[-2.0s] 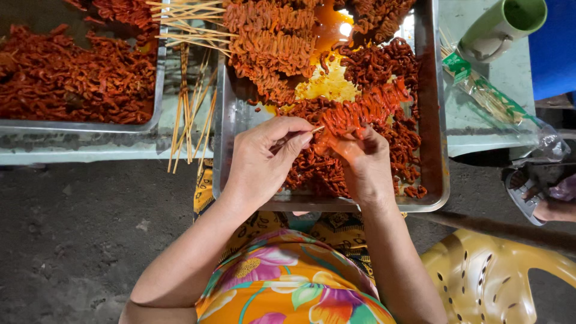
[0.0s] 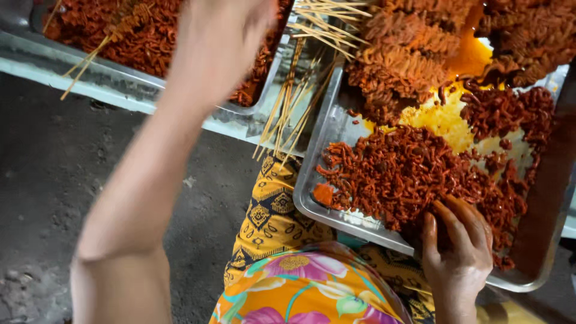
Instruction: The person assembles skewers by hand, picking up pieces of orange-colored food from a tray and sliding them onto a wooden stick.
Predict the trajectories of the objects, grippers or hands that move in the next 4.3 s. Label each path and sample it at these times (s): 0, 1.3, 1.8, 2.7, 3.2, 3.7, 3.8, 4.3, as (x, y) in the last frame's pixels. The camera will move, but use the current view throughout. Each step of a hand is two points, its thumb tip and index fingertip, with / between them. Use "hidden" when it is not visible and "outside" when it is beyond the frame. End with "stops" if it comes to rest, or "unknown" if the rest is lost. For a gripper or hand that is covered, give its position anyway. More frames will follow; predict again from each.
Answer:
left hand: (267, 26)/(263, 25) (533, 81)/(528, 76) (506, 49)/(502, 49) (506, 67)/(497, 64) (534, 71)/(527, 77) (521, 39)/(523, 42) (526, 31)/(530, 37) (390, 87)/(410, 57)
right hand: (433, 216)/(440, 208) (386, 195)/(389, 197) unknown

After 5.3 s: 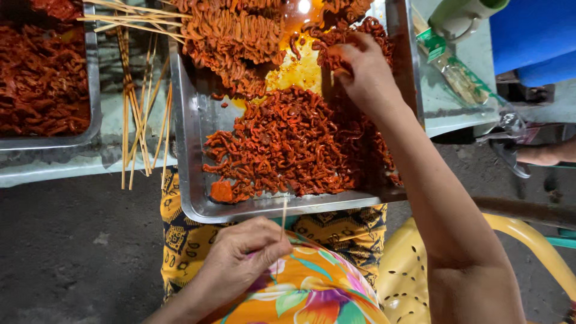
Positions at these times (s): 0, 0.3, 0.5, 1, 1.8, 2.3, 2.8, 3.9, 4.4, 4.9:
wooden skewer stick: (283, 229) (283, 159) (314, 108) (317, 99) (308, 104) (310, 108) (306, 104) (310, 103) (306, 104) (310, 106)
left hand: (287, 246)/(287, 250) (284, 192)/(291, 190) (297, 144)/(304, 127) (299, 131)/(301, 113) (290, 135)/(291, 113) stops
right hand: (340, 75)/(333, 49) (363, 114)/(342, 97) (394, 117)/(384, 100) (358, 88)/(363, 74) (376, 116)/(377, 101) (376, 83)/(382, 76) (376, 127)/(376, 118) (343, 46)/(341, 24) (389, 76)/(391, 46) (397, 83)/(398, 75)

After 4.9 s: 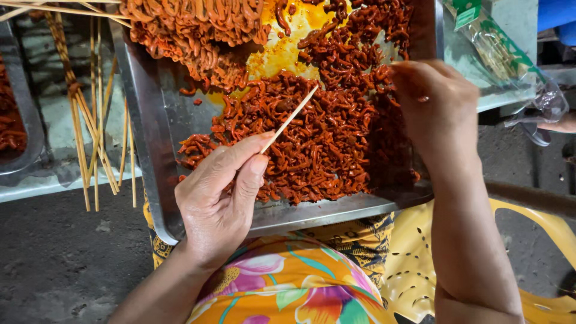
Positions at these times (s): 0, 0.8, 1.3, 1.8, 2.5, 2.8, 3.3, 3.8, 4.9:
wooden skewer stick: (286, 123) (324, 139) (323, 136) (319, 138) (313, 139) (308, 130) (304, 125) (300, 122) (305, 121)
orange food piece: hidden (359, 122) (351, 122) (355, 112) (324, 130) (313, 128) (309, 122) (304, 117) (307, 117)
left hand: (263, 160)/(263, 137) (293, 164)/(298, 142) (291, 164)/(298, 145) (288, 167)/(297, 148) (286, 163)/(290, 148) (281, 157)/(281, 143) (279, 153)/(278, 137) (274, 150)/(273, 134) (275, 149)/(276, 133)
right hand: (395, 80)/(397, 71) (366, 117)/(365, 101) (369, 123)/(369, 109) (360, 130)/(369, 111) (337, 143)/(339, 120) (398, 41)/(408, 6) (372, 53)/(366, 34) (399, 107)/(399, 91) (418, 112)/(418, 107)

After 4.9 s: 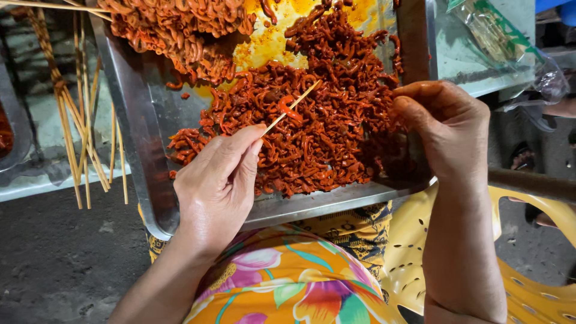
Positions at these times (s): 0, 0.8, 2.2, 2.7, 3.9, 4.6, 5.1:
wooden skewer stick: (286, 112) (302, 130) (337, 135) (334, 134) (329, 134) (319, 115) (319, 103)
orange food piece: (288, 109) (308, 127) (342, 136) (340, 132) (339, 130) (305, 126) (306, 115)
orange food piece: hidden hidden (369, 119) (361, 118) (346, 116) (310, 122) (312, 110)
left hand: (258, 143)/(257, 127) (270, 149)/(273, 134) (305, 153)/(311, 141) (304, 151)/(311, 138) (300, 154)/(312, 138) (289, 137)/(286, 133) (287, 131)/(285, 121)
right hand: (402, 100)/(403, 95) (364, 126)/(361, 116) (392, 117)/(389, 107) (381, 119)/(381, 109) (362, 125)/(357, 109) (393, 116)/(402, 89) (347, 70)/(354, 60)

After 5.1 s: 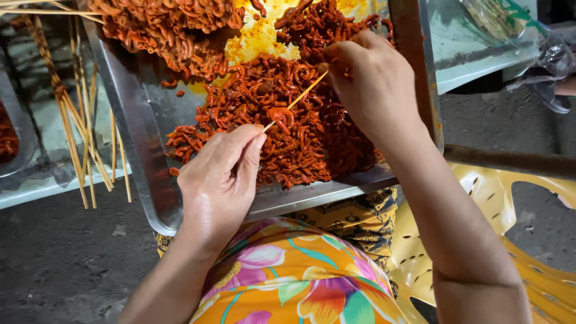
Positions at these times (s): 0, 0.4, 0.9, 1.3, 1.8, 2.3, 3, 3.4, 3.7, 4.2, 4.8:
wooden skewer stick: (290, 106) (288, 101) (288, 101) (291, 105) (304, 119) (305, 120) (302, 122) (305, 112) (288, 98) stops
orange food piece: (278, 119) (273, 112) (276, 113) (277, 116) (295, 129) (295, 130) (294, 129) (287, 123) (273, 111) stops
orange food piece: (284, 113) (280, 107) (282, 108) (283, 111) (300, 125) (300, 126) (299, 126) (293, 120) (280, 107) stops
orange food piece: hidden hidden hidden hidden (341, 95) (334, 89) (326, 100) (298, 114) (287, 103) stops
left hand: (261, 137)/(256, 127) (257, 134)/(253, 124) (258, 133)/(255, 125) (260, 136)/(258, 127) (274, 148)/(273, 137) (274, 149)/(273, 138) (270, 151)/(273, 134) (271, 145)/(272, 131) (255, 132)/(252, 122) stops
right hand: (326, 67)/(332, 57) (357, 79)/(351, 66) (368, 69)/(364, 56) (357, 64)/(364, 54) (363, 85)/(356, 81) (360, 90)/(349, 77) (351, 98)/(344, 80) (306, 119)/(295, 91) (371, 73)/(366, 49) (354, 49)/(352, 43) (345, 50)/(338, 41)

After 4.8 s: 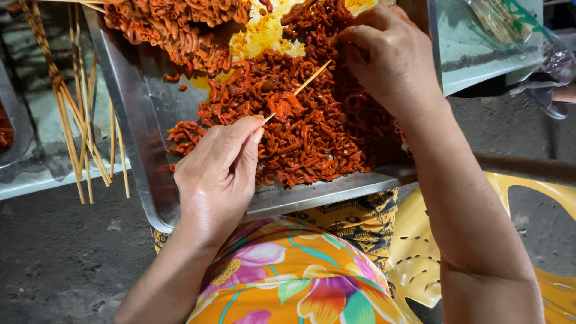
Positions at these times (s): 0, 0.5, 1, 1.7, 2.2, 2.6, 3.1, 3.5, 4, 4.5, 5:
wooden skewer stick: (293, 95) (294, 100) (300, 103) (301, 104) (299, 103) (300, 103) (294, 104) (296, 105) (297, 106) (293, 106) (292, 102)
orange food piece: (279, 108) (279, 113) (285, 116) (286, 118) (283, 115) (285, 115) (280, 116) (282, 117) (282, 118) (279, 117) (279, 114)
orange food piece: (284, 103) (284, 109) (290, 111) (291, 113) (289, 111) (290, 111) (285, 112) (287, 113) (287, 114) (284, 113) (284, 110)
right hand: (352, 48)/(346, 38) (384, 62)/(380, 49) (395, 64)/(399, 48) (381, 136)/(381, 126) (392, 98)/(394, 76) (372, 135)/(381, 124) (404, 148)/(403, 130) (405, 111)/(403, 94) (398, 78)/(396, 79) (415, 69)/(420, 52) (404, 96)/(402, 86)

